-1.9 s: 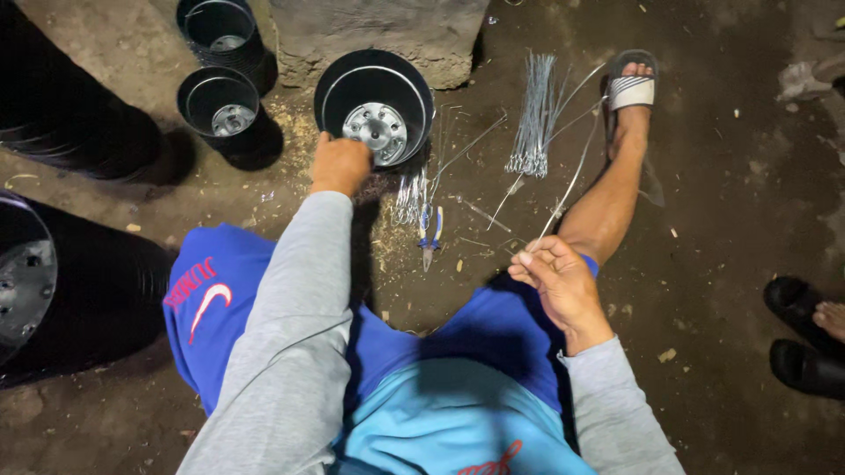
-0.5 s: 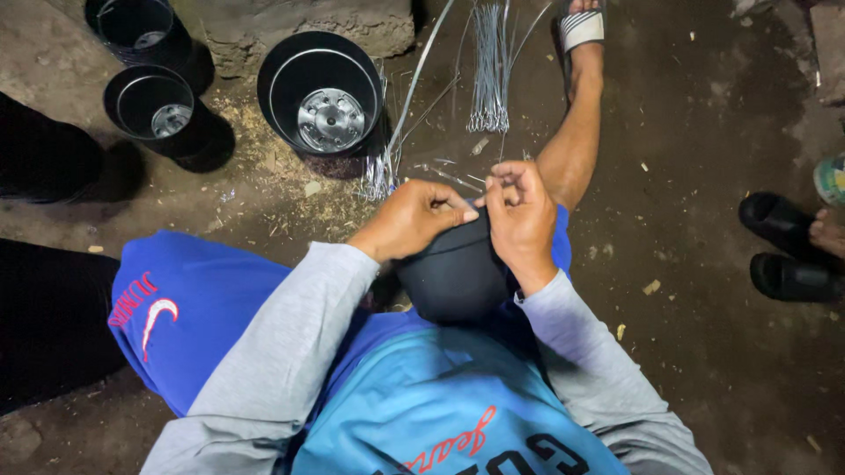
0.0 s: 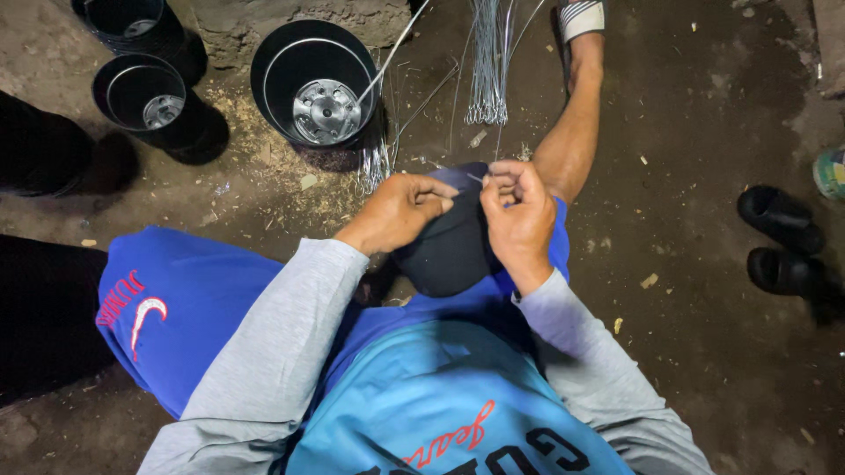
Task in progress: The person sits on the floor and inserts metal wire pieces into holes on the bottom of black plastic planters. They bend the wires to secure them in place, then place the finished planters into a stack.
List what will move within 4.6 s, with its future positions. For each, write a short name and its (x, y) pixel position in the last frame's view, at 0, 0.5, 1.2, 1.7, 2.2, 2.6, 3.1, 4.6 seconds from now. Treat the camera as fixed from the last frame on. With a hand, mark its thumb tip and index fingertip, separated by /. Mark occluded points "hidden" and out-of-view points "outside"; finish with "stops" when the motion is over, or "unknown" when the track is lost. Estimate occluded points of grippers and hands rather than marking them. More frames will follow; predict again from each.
three-strand metal wire hanger: (491, 79) (480, 83) (484, 81) (482, 83) (437, 86) (416, 91) (482, 91) (490, 131)
left hand: (448, 206)/(454, 198) (442, 189)/(452, 188) (445, 193)/(452, 189) (445, 193)/(451, 189) (446, 198)/(448, 192) (457, 197)/(453, 191) (462, 225)/(462, 218) (467, 225)/(467, 221)
right hand: (487, 179)/(495, 170) (470, 195)/(480, 187) (477, 197)/(484, 188) (476, 198)/(482, 187) (464, 203)/(469, 194) (459, 211)/(463, 206) (464, 231)/(469, 218) (475, 227)/(473, 229)

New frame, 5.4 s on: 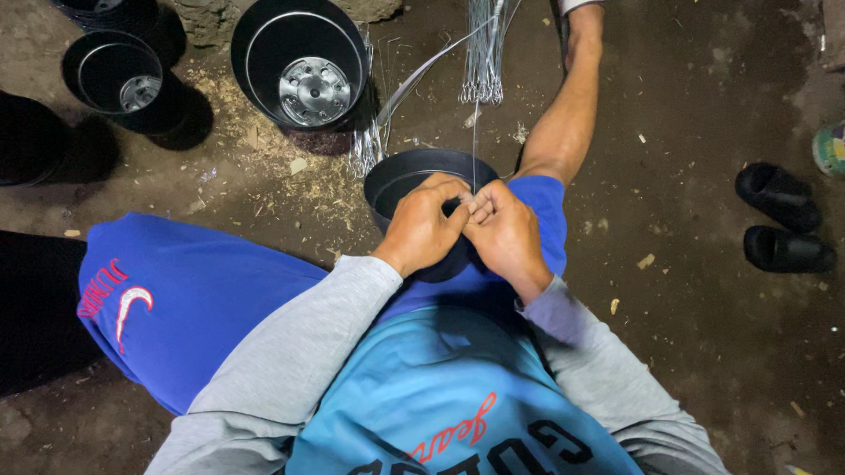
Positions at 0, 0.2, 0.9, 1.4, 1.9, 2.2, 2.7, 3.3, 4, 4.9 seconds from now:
black plastic planter: (429, 205) (430, 202) (437, 193) (457, 201) (477, 233) (453, 227) (417, 203) (433, 205) (444, 221) (440, 224)
three-strand metal wire hanger: (477, 99) (482, 101) (494, 105) (469, 52) (458, 81) (422, 71) (445, 104) (485, 126) (488, 98) (477, 98)
left hand: (469, 204)/(466, 197) (466, 209)/(465, 202) (471, 201)/(463, 193) (409, 155)/(405, 149) (442, 199)/(442, 205) (434, 169)/(434, 174) (449, 200)/(449, 199) (438, 239)/(441, 226) (429, 182)/(429, 183) (436, 189)/(431, 186)
right hand: (459, 215)/(477, 211) (465, 219)/(473, 216) (472, 229)/(473, 228) (519, 212)/(523, 208) (556, 169)/(546, 176) (530, 143)/(531, 135) (447, 218)/(447, 217) (484, 220)/(479, 221) (475, 180)/(479, 181) (470, 186)/(475, 186)

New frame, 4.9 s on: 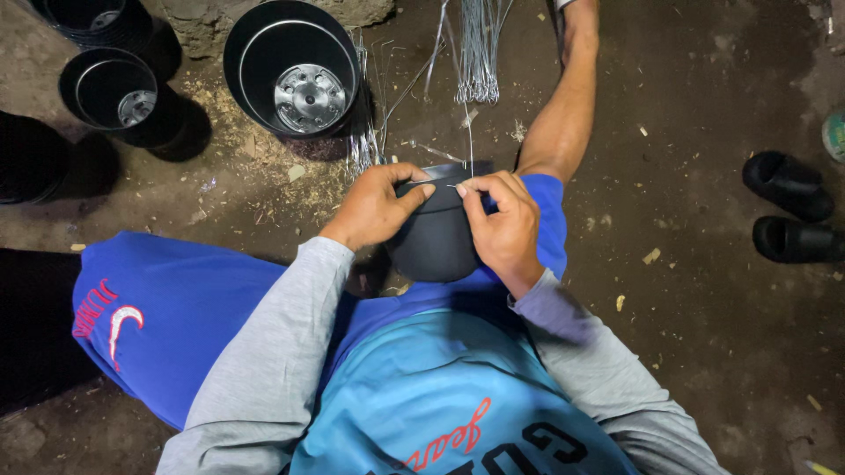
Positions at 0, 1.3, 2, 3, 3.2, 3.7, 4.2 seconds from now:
black plastic planter: (436, 227) (431, 225) (438, 192) (439, 195) (441, 193) (433, 195) (431, 197)
three-strand metal wire hanger: (467, 99) (405, 111) (458, 135) (463, 147) (459, 135) stops
left hand: (431, 192)/(426, 189) (450, 203)/(450, 200) (450, 230)/(453, 227) (454, 237)/(452, 228) (456, 233)/(452, 215) (455, 219)/(458, 220) (460, 216)/(459, 214)
right hand: (464, 188)/(469, 188) (457, 212)/(461, 198) (461, 234)/(468, 230) (466, 248)/(470, 236) (472, 237)/(470, 228) (471, 228)/(468, 228) (464, 233)/(470, 236)

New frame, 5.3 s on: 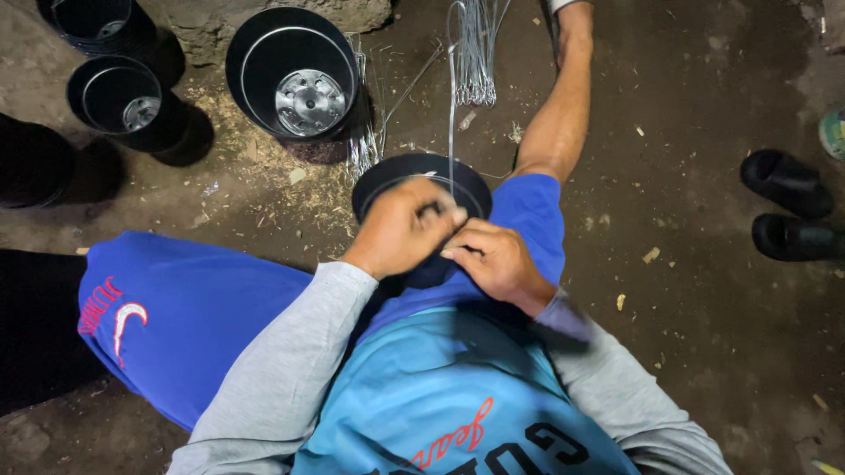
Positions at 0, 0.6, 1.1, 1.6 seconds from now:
black plastic planter: (422, 205) (418, 197) (412, 192) (313, 123)
three-strand metal wire hanger: (452, 119) (387, 138) (432, 105) hidden
left hand: (454, 207)/(444, 199) (377, 112)/(373, 113) (434, 92)/(428, 78) unknown
right hand: (448, 255)/(448, 251) (411, 263)/(422, 260) (434, 245)/(440, 220) (432, 178)/(405, 131)

